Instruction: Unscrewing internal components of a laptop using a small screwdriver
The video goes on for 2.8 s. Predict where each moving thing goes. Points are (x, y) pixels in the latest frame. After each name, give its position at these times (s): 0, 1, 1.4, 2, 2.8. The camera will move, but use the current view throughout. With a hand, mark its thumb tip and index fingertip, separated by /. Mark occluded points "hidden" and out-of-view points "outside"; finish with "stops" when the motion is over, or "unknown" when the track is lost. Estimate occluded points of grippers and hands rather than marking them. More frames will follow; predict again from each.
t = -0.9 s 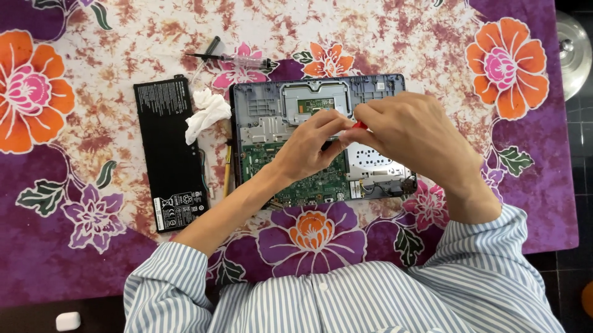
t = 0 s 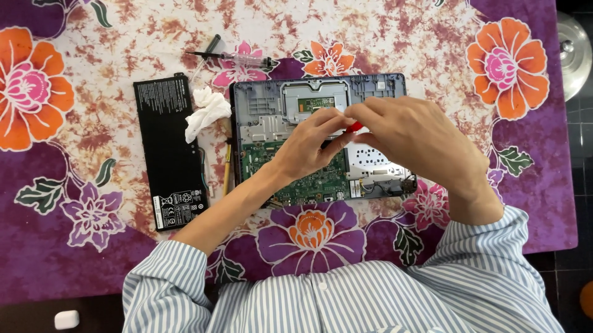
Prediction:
right hand: (353, 144)/(356, 120) (346, 125)/(382, 130) (343, 134)/(382, 132) (376, 135)/(368, 131) (366, 137)/(380, 138)

